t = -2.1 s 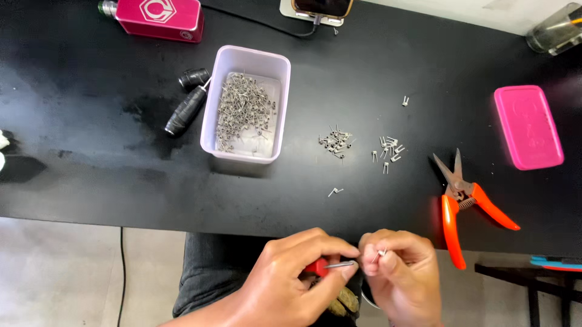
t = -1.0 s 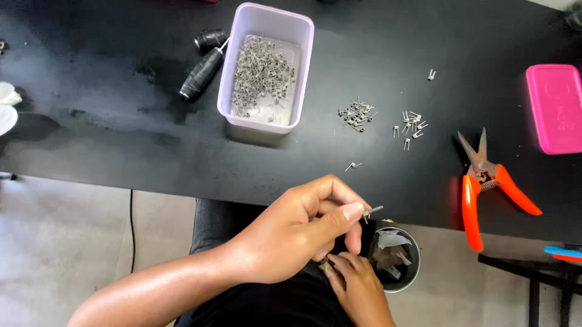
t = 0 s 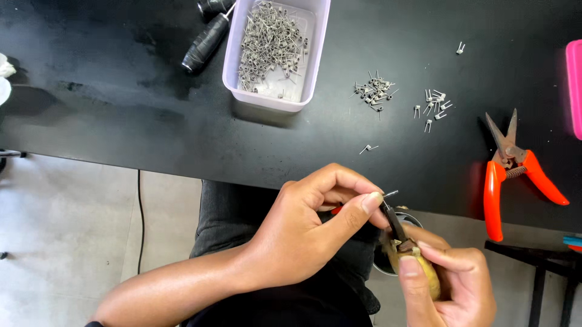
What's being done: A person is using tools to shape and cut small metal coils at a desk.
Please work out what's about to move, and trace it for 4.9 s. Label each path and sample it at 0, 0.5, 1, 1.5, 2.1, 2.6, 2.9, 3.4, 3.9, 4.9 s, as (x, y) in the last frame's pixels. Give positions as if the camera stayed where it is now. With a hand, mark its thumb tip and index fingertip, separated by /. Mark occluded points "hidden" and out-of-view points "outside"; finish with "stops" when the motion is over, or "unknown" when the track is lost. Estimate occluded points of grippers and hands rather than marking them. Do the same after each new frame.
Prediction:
red-handled coiling rod: (340, 209) (343, 200) (345, 209) (352, 214) (354, 219) (352, 218) (349, 215) (345, 201) (337, 206) (338, 236)
yellow-handled pliers: (409, 253) (401, 251) (396, 250) (396, 253) (393, 256) (393, 255) (398, 256) (396, 259) (396, 263) (401, 272)
small metal coil: (382, 196) (373, 193) (374, 202) (373, 206) (378, 213) (374, 209) (378, 209) (377, 196) (375, 201) (380, 228)
left hand: (373, 201)/(376, 201) (366, 201)/(364, 165) (363, 201)/(363, 211) (359, 207)/(375, 208) (363, 211)/(373, 217) (358, 209)/(372, 209) (360, 205)/(379, 210) (368, 200)/(370, 186) (369, 203)/(372, 189) (372, 247)/(370, 219)
right hand: (405, 258)/(421, 259) (393, 254)/(411, 252) (402, 252)/(412, 245) (394, 260)/(408, 262) (411, 264)/(416, 259) (404, 270)/(415, 262) (393, 267)/(414, 262) (390, 265)/(410, 270) (393, 271)/(410, 270) (402, 284)/(417, 276)

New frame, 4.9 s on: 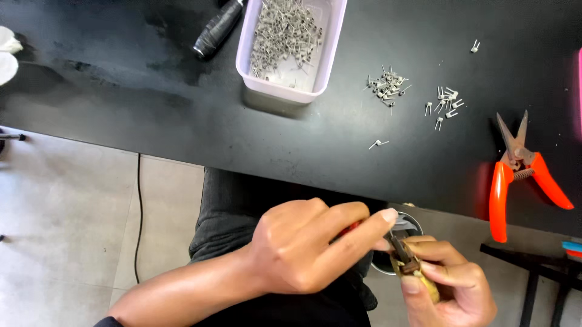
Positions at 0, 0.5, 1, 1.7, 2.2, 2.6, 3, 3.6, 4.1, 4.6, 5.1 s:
red-handled coiling rod: (351, 227) (353, 225) (356, 221) (357, 218) (358, 217) (348, 219) (351, 217) (362, 229) (362, 266) (379, 277) (368, 258)
yellow-handled pliers: (410, 267) (412, 263) (409, 261) (411, 261) (411, 262) (412, 268) (416, 277) (417, 287) (433, 287) (383, 287) (376, 286)
small metal coil: (391, 223) (391, 221) (390, 218) (390, 215) (395, 214) (390, 219) (395, 224) (399, 234) (409, 283) (393, 294) (353, 268)
left hand: (385, 239)/(385, 212) (378, 232)/(373, 189) (368, 209)/(391, 223) (370, 209)/(389, 221) (391, 225)/(392, 203) (382, 216)/(388, 196) (391, 219)/(389, 222) (381, 221)/(382, 229) (396, 289)/(403, 271) (384, 280)/(378, 274) (376, 252)/(375, 258)
right hand: (409, 280)/(424, 272) (408, 273)/(426, 268) (405, 270)/(424, 265) (406, 268)/(424, 266) (406, 271)/(425, 270) (407, 275)/(424, 273) (416, 285)/(431, 284) (421, 298)/(432, 290) (446, 295)/(454, 284) (385, 298)/(369, 260) (380, 293)/(371, 263)

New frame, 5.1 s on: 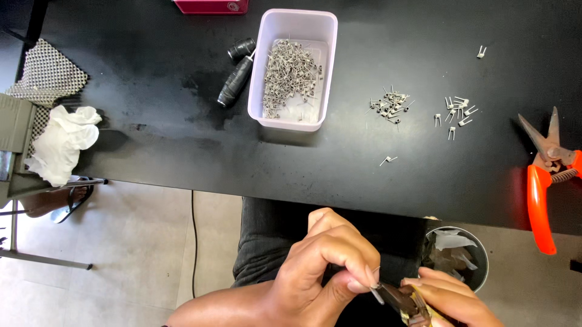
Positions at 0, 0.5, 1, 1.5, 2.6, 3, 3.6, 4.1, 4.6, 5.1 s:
red-handled coiling rod: (356, 276) (354, 276) (348, 272) (340, 284) (356, 238) (358, 245) (349, 259) (344, 290) (348, 276) (344, 286)
yellow-handled pliers: (415, 311) (434, 317) (435, 313) (439, 307) (424, 298) (431, 298) (433, 315) outside hidden hidden
small metal coil: (374, 290) (380, 302) (382, 284) (376, 318) (416, 244) (419, 248) (416, 278) outside outside outside
left hand: (362, 271)/(365, 277) (366, 285)/(375, 291) (370, 279)/(380, 283) (381, 306)/(372, 312) (387, 238)/(386, 248) (391, 243)/(391, 249) (386, 268)/(383, 272) outside/(377, 321) outside/(364, 303) (372, 323)/(390, 316)
right hand: (419, 318)/(406, 284) (455, 326)/(428, 293) (447, 320)/(422, 288) (451, 317)/(458, 311) (429, 318)/(447, 308) (439, 312)/(455, 306) outside/(462, 316) outside outside outside

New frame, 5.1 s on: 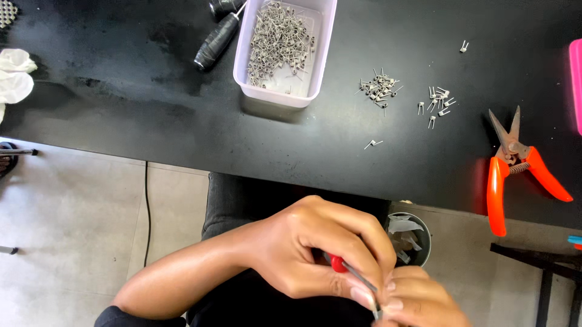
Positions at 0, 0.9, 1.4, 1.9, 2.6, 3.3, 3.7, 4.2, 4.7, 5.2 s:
red-handled coiling rod: (338, 263) (347, 252) (343, 259) (319, 259) (370, 193) (399, 173) (399, 173) (416, 154) (363, 131) (331, 183)
yellow-handled pliers: hidden (439, 316) (427, 314) (395, 286) (366, 261) stops
orange-handled snips: (515, 158) (515, 158) (515, 158) (515, 158) (548, 181) (438, 216) (442, 217) (534, 191) (550, 147) (544, 147)
small metal coil: (378, 309) (384, 286) (383, 304) (375, 276) (432, 202) (454, 169) (454, 171) (466, 147) (440, 70) (440, 70)
left hand: (369, 299)/(383, 292) (373, 291)/(400, 281) (375, 289)/(387, 288) (369, 277)/(374, 264) (424, 192)/(423, 201) (435, 160)/(445, 173) (435, 161)/(446, 173) (456, 146)/(466, 138) (392, 119)/(416, 97) (352, 176)/(376, 160)
right hand: (377, 325)/(392, 310) (392, 309)/(421, 289) (365, 313)/(404, 294) (334, 256)/(347, 246) (534, 200)/outside (438, 248)/(458, 197) (444, 249)/(464, 196) (511, 201)/outside (519, 151)/(568, 113) (383, 144)/(378, 141)

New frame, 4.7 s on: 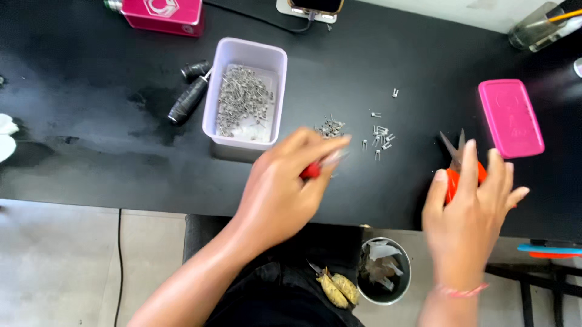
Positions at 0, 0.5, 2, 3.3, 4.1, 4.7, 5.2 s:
red-handled coiling rod: (312, 170) (291, 216) (319, 267) (306, 235) (312, 224) (314, 237) (317, 234)
yellow-handled pliers: (335, 286) (335, 286) (335, 286) (379, 270) (366, 271) stops
small metal coil: hidden (326, 176) (368, 267) (346, 225) (337, 221) (343, 231) (339, 226)
left hand: (333, 159)/(349, 142) (308, 208)/(325, 193) (335, 269)/(339, 264) (337, 225)/(342, 223) (316, 220)/(340, 212) (329, 234)/(340, 232) (327, 229)/(339, 227)
right hand: (444, 177)/(471, 145) (335, 178)/(331, 176) (376, 269)/(369, 263) (384, 272)/(391, 268) (359, 276)/(374, 279) (374, 276)/(384, 278) (362, 274)/(375, 271)

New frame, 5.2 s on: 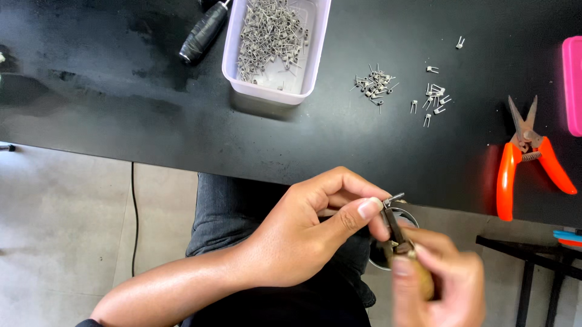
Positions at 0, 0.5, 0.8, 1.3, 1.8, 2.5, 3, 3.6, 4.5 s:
red-handled coiling rod: (358, 210) (356, 209) (358, 210) (355, 196) (355, 201) (353, 204) (357, 227) (354, 225) (362, 224)
yellow-handled pliers: (406, 253) (398, 247) (403, 251) (403, 258) (403, 262) (408, 265) (410, 271) (412, 265) (413, 267)
small metal coil: (387, 203) (385, 199) (387, 201) (387, 192) (389, 198) (380, 202) (393, 224) (392, 220) (396, 219)
left hand: (374, 206)/(386, 204) (371, 199)/(384, 202) (372, 200)/(386, 202) (380, 195)/(382, 183) (384, 204)/(387, 187) (364, 207)/(377, 198) (385, 235)/(385, 219) (379, 235)/(375, 192) (390, 240)/(392, 211)
right hand: (401, 256)/(416, 254) (406, 260)/(418, 258) (400, 262)/(417, 257) (399, 262)/(418, 271) (402, 273)/(420, 274) (402, 271)/(418, 274) (410, 278)/(427, 278) (409, 275)/(428, 271) (410, 275)/(427, 269)

